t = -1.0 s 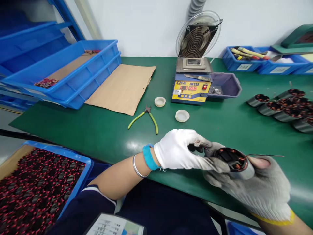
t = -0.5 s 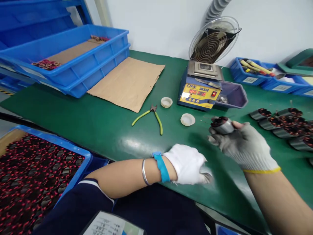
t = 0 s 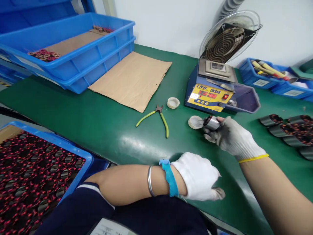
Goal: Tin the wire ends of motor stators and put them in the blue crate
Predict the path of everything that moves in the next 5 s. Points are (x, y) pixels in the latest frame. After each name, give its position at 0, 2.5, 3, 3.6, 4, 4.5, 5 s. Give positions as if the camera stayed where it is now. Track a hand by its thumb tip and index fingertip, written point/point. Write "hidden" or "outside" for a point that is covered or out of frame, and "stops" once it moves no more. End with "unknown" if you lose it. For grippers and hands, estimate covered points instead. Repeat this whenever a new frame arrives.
steel motor stator with copper windings: (211, 124) (258, 52) (300, 92) outside outside outside hidden
left hand: (233, 198)/(209, 179) (228, 206)/(205, 182) (222, 196)/(205, 182) (216, 191)/(201, 174) (210, 186)/(199, 166) (212, 185)/(202, 166) (219, 194)/(204, 177)
right hand: (217, 116)/(213, 118) (265, 34)/(248, 49) unknown

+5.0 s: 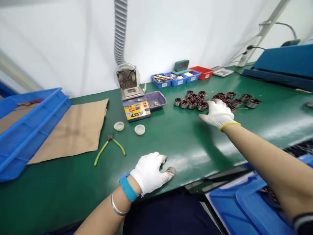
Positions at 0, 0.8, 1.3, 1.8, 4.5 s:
steel motor stator with copper windings: hidden (153, 151) (148, 140) (147, 148) (151, 155)
left hand: (173, 168)/(165, 164) (141, 136)/(159, 148) (133, 136)/(134, 149) (126, 130)/(134, 138) (146, 133)/(164, 147)
right hand: (198, 114)/(206, 104) (159, 144)/(156, 127) (155, 137)/(157, 137) (153, 136)/(154, 135) (149, 145)/(147, 142)

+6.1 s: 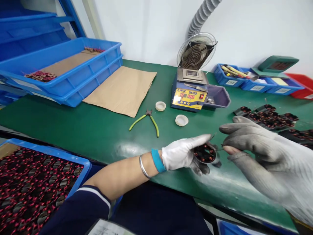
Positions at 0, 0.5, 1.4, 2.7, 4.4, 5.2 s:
steel motor stator with copper windings: (205, 154) (207, 150) hidden (197, 121) (215, 78) (239, 147)
left hand: (211, 134)/(219, 154) (208, 139)/(205, 137) (215, 136)/(205, 141) (229, 180)/(208, 177) (218, 153)/(216, 152) (212, 142)/(203, 149)
right hand: (224, 147)/(227, 150) (200, 152)/(202, 137) unknown

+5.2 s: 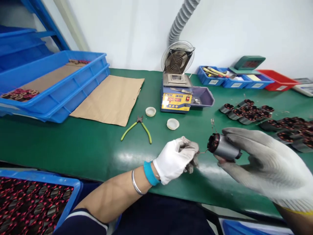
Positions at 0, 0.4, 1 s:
steel motor stator with copper windings: (224, 147) (225, 163) (225, 172)
left hand: (200, 145)/(193, 152) (193, 139)/(192, 150) (207, 171)/(200, 169)
right hand: (218, 156)/(218, 137) (221, 157)/(211, 148) (218, 157)/(213, 164)

